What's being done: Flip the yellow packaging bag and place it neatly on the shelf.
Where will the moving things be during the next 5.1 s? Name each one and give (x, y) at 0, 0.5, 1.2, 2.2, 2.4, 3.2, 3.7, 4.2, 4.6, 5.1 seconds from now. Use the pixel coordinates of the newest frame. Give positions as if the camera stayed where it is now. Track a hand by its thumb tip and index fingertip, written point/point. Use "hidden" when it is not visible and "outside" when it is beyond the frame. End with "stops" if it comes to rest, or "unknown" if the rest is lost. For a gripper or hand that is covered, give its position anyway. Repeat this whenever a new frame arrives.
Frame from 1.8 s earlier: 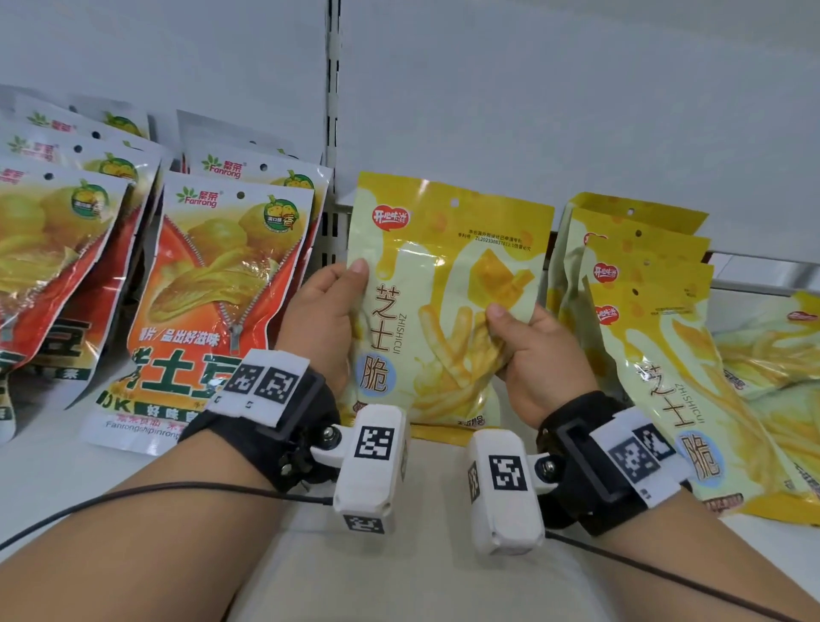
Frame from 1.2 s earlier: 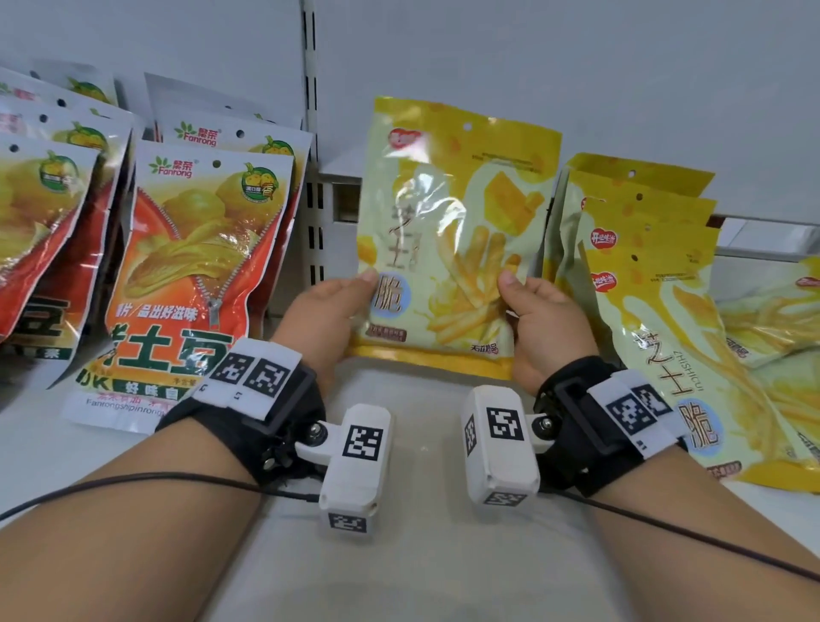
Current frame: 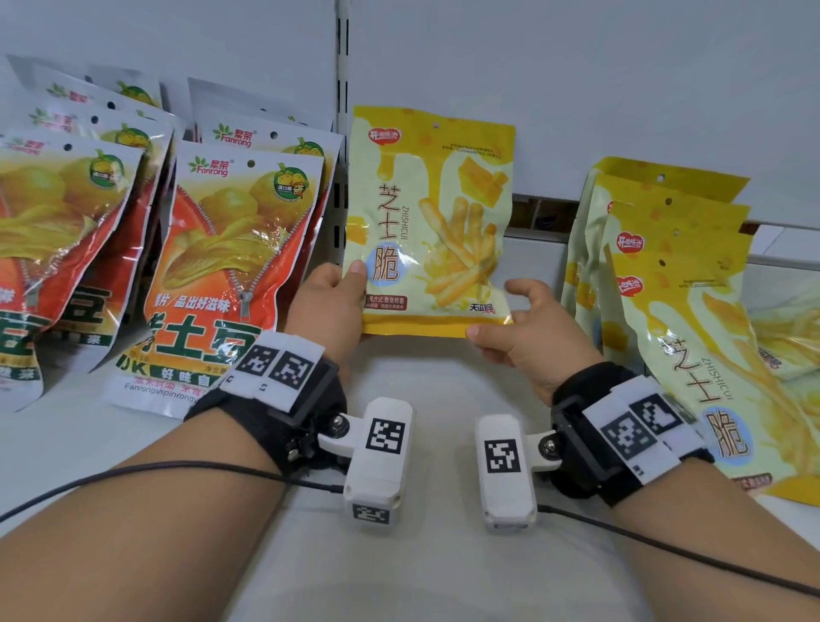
yellow cheese snack bag: (429, 222) (515, 231) (454, 219) (455, 274) (420, 249) outside (783, 282) (784, 316) outside outside
yellow cheese snack bag: (705, 359) (705, 359) (705, 359) (705, 359) (705, 359) (705, 359) (705, 359) (714, 385) (806, 378) (733, 350)
left hand: (359, 253)/(361, 288) (381, 235)/(401, 259) (395, 285)/(385, 278) (383, 241)/(413, 258) (346, 216)/(392, 230) (750, 195)/(789, 255) (671, 275)/(676, 275) (653, 333)/(657, 315) (722, 274)/(749, 296) (643, 233)/(633, 239)
right hand: (463, 328)/(495, 285) (462, 329)/(452, 280) (511, 273)/(497, 272) (544, 233)/(495, 245) (527, 247)/(544, 255) outside outside outside outside outside

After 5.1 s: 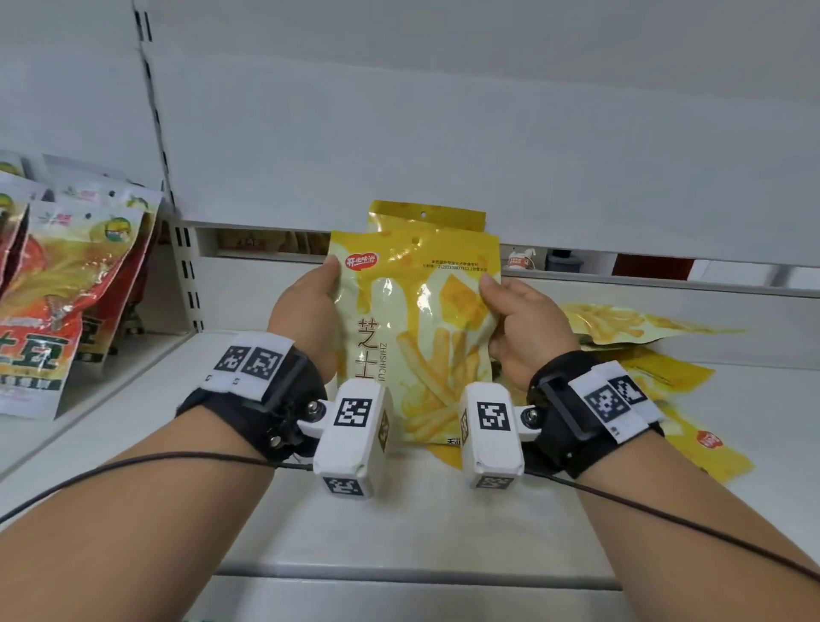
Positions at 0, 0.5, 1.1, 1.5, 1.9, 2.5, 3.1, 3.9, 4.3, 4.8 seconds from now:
yellow cheese snack bag: (415, 340) (395, 311) (375, 280) (368, 281) (331, 248) (411, 245) (369, 273) (386, 328) (384, 342) (325, 287)
left hand: (331, 256)/(345, 261) (350, 309)/(361, 313) (342, 317)/(358, 309) (329, 304)/(347, 298) (309, 282)/(325, 276) (305, 285)/(296, 271) (334, 311)/(327, 288) (315, 294)/(340, 310) (301, 287)/(331, 302) (242, 249)/(294, 259)
right hand: (473, 281)/(466, 290) (439, 286)/(432, 288) (417, 311)/(411, 307) (405, 348)/(402, 312) (410, 302)/(428, 290) (393, 327)/(388, 314) (392, 359)/(402, 310) (422, 310)/(416, 309) (449, 283)/(427, 281) (363, 274)/(364, 280)

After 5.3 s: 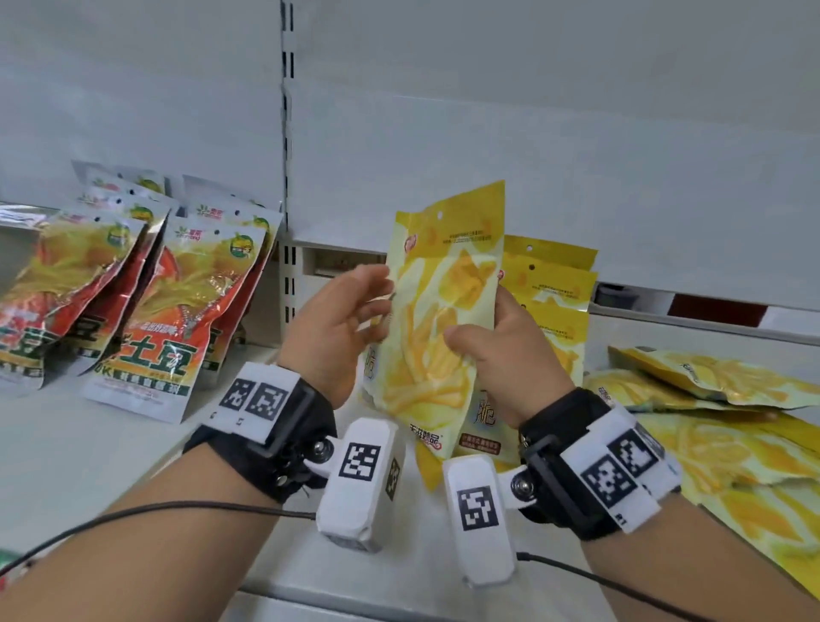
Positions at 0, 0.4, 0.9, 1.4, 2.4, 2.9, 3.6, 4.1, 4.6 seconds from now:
yellow cheese snack bag: (438, 321) (436, 325) (420, 322) (407, 327) (326, 365) stops
yellow cheese snack bag: (551, 346) (551, 346) (551, 346) (551, 346) (509, 385) (519, 377) (526, 354) (546, 344) (522, 335)
left hand: (373, 266)/(392, 273) (397, 327)/(398, 326) (341, 302)/(367, 314) (329, 313)/(352, 322) (447, 320)/(449, 335) (445, 322)/(462, 332) (450, 332)/(462, 341) (460, 344)/(468, 355) (442, 327)/(443, 343)
right hand: (439, 327)/(443, 288) (469, 321)/(465, 316) (457, 323)/(448, 324) (445, 327)/(442, 334) (551, 345)/(559, 330) (564, 340)/(567, 339) (554, 344)/(553, 347) (553, 344)/(555, 356) (542, 348)/(549, 360)

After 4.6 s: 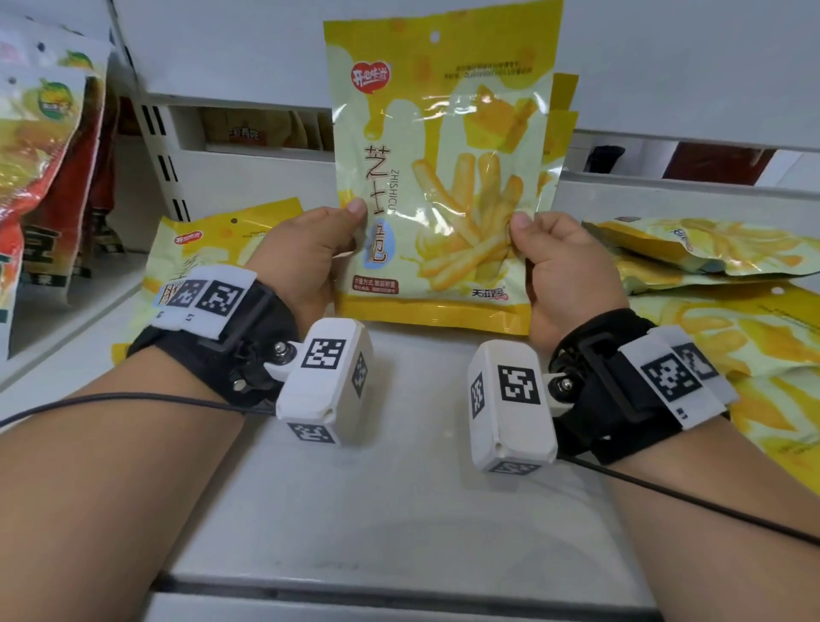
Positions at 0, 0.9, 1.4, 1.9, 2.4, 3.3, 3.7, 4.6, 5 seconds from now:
yellow cheese snack bag: (438, 173) (409, 159) (414, 155) (428, 87) (346, 39) (418, 127) (422, 176) (434, 194) (431, 196)
left hand: (363, 204)/(367, 226) (332, 192)/(338, 215) (338, 193)/(347, 211) (399, 156)/(399, 148) (348, 176)/(342, 108) (371, 191)/(383, 182) (372, 204)/(389, 194) (369, 211)/(382, 193) (347, 162)/(383, 165)
right hand: (499, 222)/(506, 237) (452, 262)/(478, 232) (455, 263)/(479, 219) (532, 173)/(471, 180) (524, 176)/(437, 203) (486, 226)/(482, 209) (499, 219)/(481, 216) (489, 228)/(482, 193) (534, 170)/(485, 171)

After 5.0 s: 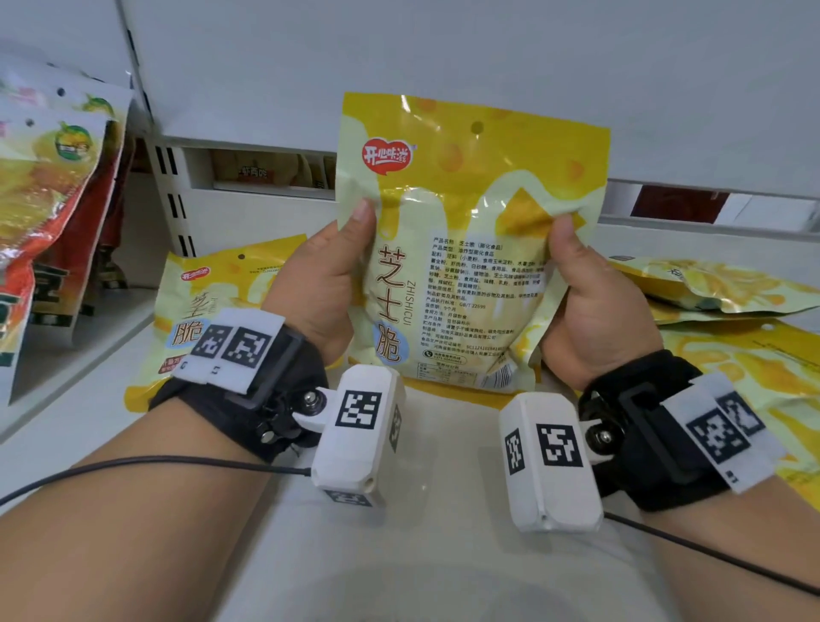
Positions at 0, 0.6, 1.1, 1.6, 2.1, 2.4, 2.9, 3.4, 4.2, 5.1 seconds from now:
yellow cheese snack bag: (461, 244) (397, 201) (619, 235) (437, 282) (197, 333) stops
yellow cheese snack bag: (554, 219) (554, 219) (554, 219) (554, 219) (489, 254) (483, 237) (491, 246) (515, 212) (463, 216) (528, 165)
left hand: (372, 208)/(405, 211) (318, 168)/(350, 172) (315, 121)/(452, 189) (341, 274)/(337, 282) (276, 252)/(224, 214) (383, 223)/(361, 205) (391, 191)/(409, 207) (414, 232)/(426, 240) (394, 221)/(402, 234) (403, 235)/(376, 194)
right hand: (550, 218)/(499, 215) (515, 252)/(520, 244) (458, 281)/(469, 224) (512, 246)/(527, 223) (528, 272)/(539, 258) (535, 242)/(541, 262) (553, 224)/(544, 246) (551, 241)/(540, 236) (494, 269)/(487, 254) (485, 286)/(515, 229)

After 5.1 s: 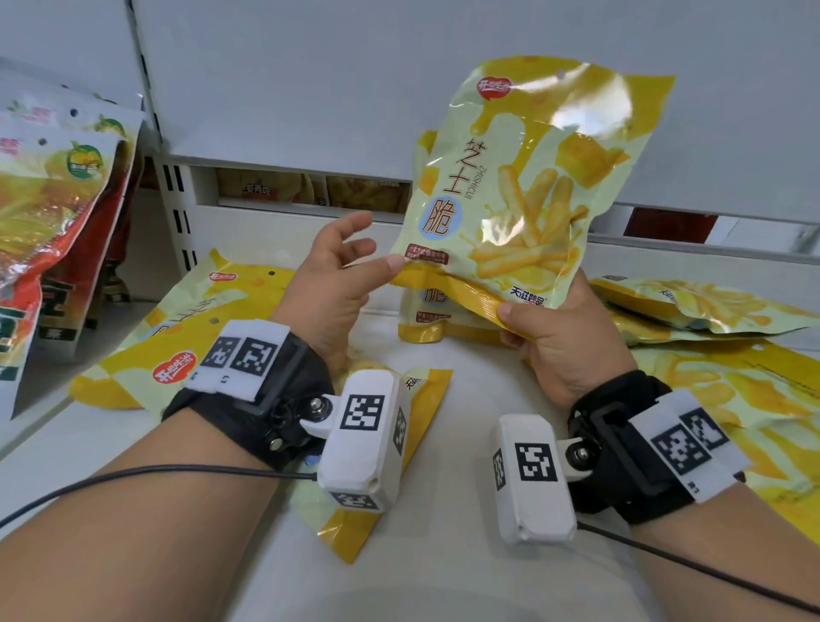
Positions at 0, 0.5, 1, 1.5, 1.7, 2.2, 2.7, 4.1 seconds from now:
yellow cheese snack bag: (525, 192) (421, 139) (460, 193) (474, 217) (494, 240) (490, 257) (480, 264) (398, 342)
yellow cheese snack bag: (442, 301) (442, 301) (442, 301) (442, 301) (442, 301) (442, 301) (442, 301) (485, 236)
left hand: (405, 256)/(378, 216) (436, 264)/(411, 209) (413, 255)/(416, 227) (416, 265)/(419, 240) (429, 285)/(429, 254) (407, 215)/(414, 224) (534, 292)/(438, 215) (373, 229)/(365, 218)
right hand: (483, 306)/(512, 251) (506, 273)/(470, 247) (496, 295)/(506, 266) (501, 291)/(503, 260) (535, 266)/(528, 246) (572, 225)/(534, 230) (604, 223)/(501, 228) (531, 222)/(527, 237)

